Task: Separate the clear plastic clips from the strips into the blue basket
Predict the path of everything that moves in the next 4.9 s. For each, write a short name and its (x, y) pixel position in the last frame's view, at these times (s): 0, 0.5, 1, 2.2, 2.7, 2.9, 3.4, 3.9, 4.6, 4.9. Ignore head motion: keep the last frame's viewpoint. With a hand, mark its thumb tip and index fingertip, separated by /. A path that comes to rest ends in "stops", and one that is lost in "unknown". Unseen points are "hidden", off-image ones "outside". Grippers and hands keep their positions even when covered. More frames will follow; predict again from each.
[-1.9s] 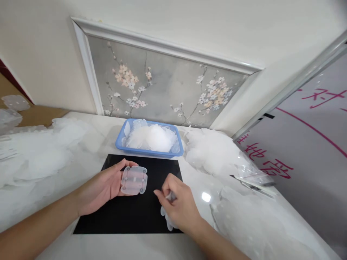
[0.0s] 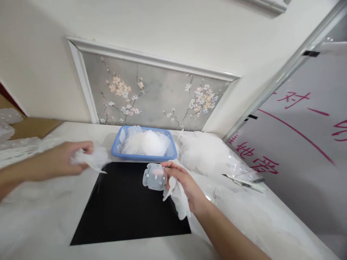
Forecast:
bunch of clear plastic clips: (91, 158) (122, 200) (120, 211) stops
clear plastic clip: hidden hidden (130, 193) (152, 184) (164, 186) (170, 190) (180, 195) (181, 205) (183, 201) hidden
clear plastic clip: hidden hidden hidden hidden (140, 182) (140, 180) (149, 187) (161, 189) (168, 188) (178, 207)
clear plastic clip: hidden hidden hidden hidden hidden hidden hidden (135, 184) (138, 176) (144, 183)
left hand: (89, 163)/(87, 158) (134, 196)/(137, 182) (126, 190)/(127, 192) (146, 184)/(153, 177) (142, 188)/(146, 186) (142, 181)/(141, 186) (146, 176)/(150, 176) (138, 184)/(141, 176) (138, 169)/(140, 168) (138, 170)/(145, 169)
right hand: (164, 168)/(163, 167) (149, 128)/(151, 134) (161, 137)/(158, 134) (160, 191)/(161, 191) (171, 180)/(170, 177) (174, 183)/(174, 181) (167, 194)/(166, 180) (168, 179)/(162, 184) (174, 176)/(169, 181) (166, 190)/(179, 199)

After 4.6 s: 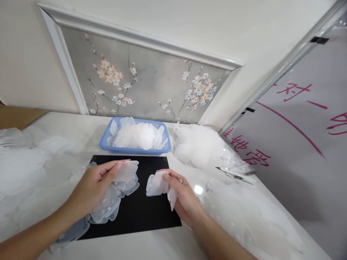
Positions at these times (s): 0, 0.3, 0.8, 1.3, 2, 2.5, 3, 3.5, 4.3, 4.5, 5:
clear plastic clip: (157, 183) (167, 202) hidden hidden hidden hidden hidden hidden hidden hidden hidden
clear plastic clip: (126, 171) (132, 179) (143, 187) (151, 182) hidden hidden hidden hidden hidden hidden hidden
clear plastic clip: hidden hidden hidden (126, 180) (133, 190) (134, 192) (135, 193) (148, 185) (157, 180) (157, 178) (149, 183)
clear plastic clip: hidden hidden hidden hidden hidden hidden hidden (127, 186) (128, 183) (119, 194) (120, 199)
stack of clear plastic clips: hidden hidden (164, 208) (171, 201) (159, 207) (161, 205) (162, 204) (169, 192) (172, 192) (172, 194) (171, 198)
left hand: (125, 165)/(130, 163) (126, 165)/(134, 164) (132, 182)/(137, 176) (126, 178)/(123, 184) (130, 168)/(126, 181) (129, 168)/(131, 181) (128, 168)/(133, 181) (136, 173)/(139, 167) (127, 177)/(128, 178) (136, 177)/(139, 180) (143, 175)/(140, 187)
right hand: (163, 172)/(160, 176) (156, 186)/(169, 194) (153, 184)/(152, 189) (160, 174)/(155, 173) (150, 202)/(143, 191) (151, 198)/(149, 188) (153, 196)/(148, 194) (162, 182)/(156, 187) (164, 173)/(165, 178) (162, 173)/(168, 177) (160, 177)/(162, 182)

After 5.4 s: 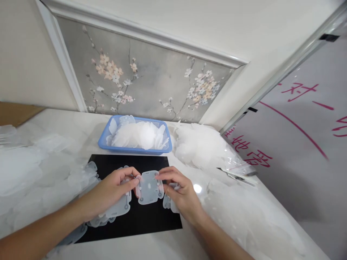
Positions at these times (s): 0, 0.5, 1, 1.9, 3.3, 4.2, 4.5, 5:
bunch of clear plastic clips: (102, 215) (102, 215) (102, 215) (102, 215) (101, 209) (124, 199) (127, 206) (127, 185)
clear plastic clip: (149, 187) (161, 178) (174, 192) hidden hidden hidden hidden hidden
clear plastic clip: (119, 201) (129, 185) (139, 181) (154, 184) hidden hidden hidden hidden
clear plastic clip: hidden hidden hidden (124, 179) (151, 182) (165, 200) hidden hidden
clear plastic clip: hidden hidden hidden hidden hidden (134, 183) (138, 186) (155, 182)
stack of clear plastic clips: (171, 200) (177, 202) (175, 205) (178, 205) (176, 209) (175, 210) (164, 214) (176, 213)
left hand: (143, 177)/(142, 187) (131, 178)/(136, 169) (136, 173)/(139, 167) (122, 177)/(129, 165) (94, 203)/(114, 193) (129, 191)/(142, 168) (135, 198)/(144, 166) (124, 184)/(140, 171)
right hand: (160, 184)/(156, 181) (164, 174)/(169, 180) (162, 179)/(164, 167) (161, 178)/(157, 170) (161, 174)/(161, 177) (159, 179)/(175, 192) (147, 202)/(142, 189) (162, 173)/(159, 182)

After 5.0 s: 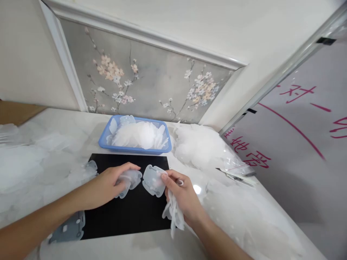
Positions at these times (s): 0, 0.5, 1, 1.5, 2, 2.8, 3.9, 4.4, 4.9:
clear plastic clip: hidden hidden (129, 172) (132, 176) (142, 178) (148, 179) (156, 208) hidden hidden
clear plastic clip: hidden hidden (118, 190) (118, 190) (118, 190) (118, 190) (139, 185) (154, 183) (153, 179)
stack of clear plastic clips: (174, 212) (172, 216) (172, 216) (182, 201) (169, 218) (171, 216) (164, 212) (180, 213) (177, 208)
left hand: (124, 182)/(139, 170) (146, 188)/(146, 164) (137, 171)/(135, 170) (128, 172)/(133, 165) (137, 167)/(141, 167) (135, 176)/(142, 168) (137, 168)/(134, 174) (60, 225)/(107, 185) (80, 211)/(85, 212)
right hand: (161, 172)/(158, 181) (156, 175)/(155, 183) (158, 173)/(161, 183) (173, 165)/(172, 166) (155, 188)/(156, 170) (155, 180)/(160, 186) (147, 197)/(143, 186) (166, 172)/(176, 195) (164, 170)/(170, 186)

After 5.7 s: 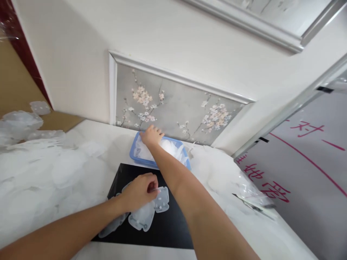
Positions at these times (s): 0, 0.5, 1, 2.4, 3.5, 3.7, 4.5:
small bunch of clear plastic clips: (138, 214) (141, 213) (141, 213) (147, 212) hidden hidden hidden
clear plastic clip: (161, 199) (160, 194) (164, 185) (180, 189) hidden hidden (200, 208)
clear plastic clip: hidden hidden hidden hidden (170, 188) (171, 187) (181, 185)
left hand: (157, 190)/(153, 191) (160, 187)/(155, 189) (163, 175)/(156, 179) (153, 207)/(159, 203) (168, 176)/(173, 183) (170, 181)/(175, 183) (155, 197)/(166, 176)
right hand: (143, 131)/(149, 128) (141, 147)/(142, 136) (155, 146)/(152, 139) (192, 183)/(185, 180) (181, 199)/(176, 201) (183, 197)/(178, 200) (190, 183)/(192, 188)

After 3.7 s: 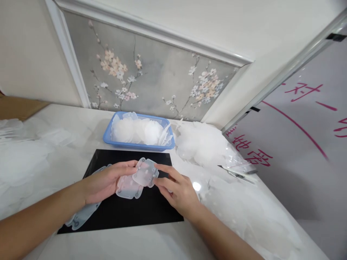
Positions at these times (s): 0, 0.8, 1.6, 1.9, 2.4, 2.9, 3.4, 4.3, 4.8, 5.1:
clear plastic clip: hidden (177, 189) (158, 206) (156, 208) (166, 203) hidden hidden hidden hidden hidden
clear plastic clip: (145, 173) (158, 168) hidden hidden hidden hidden hidden hidden hidden hidden
clear plastic clip: (128, 186) (132, 180) (137, 179) (136, 182) (146, 184) hidden hidden hidden hidden hidden
clear plastic clip: hidden hidden (100, 174) (100, 174) (103, 179) (106, 183) (130, 187) (138, 193) stops
left hand: (141, 168)/(150, 168) (125, 186)/(142, 161) (142, 178)/(146, 160) (145, 172)/(145, 172) (138, 165)/(146, 163) (101, 183)/(116, 164) (138, 178)/(139, 169) (143, 178)/(144, 169) stops
right hand: (159, 180)/(154, 184) (167, 165)/(171, 170) (149, 190)/(143, 189) (151, 190)/(140, 190) (165, 187)/(154, 190) (236, 214)/(230, 205) (140, 185)/(135, 184) (142, 191)/(145, 192) (144, 192)/(143, 194) (161, 170)/(160, 188)

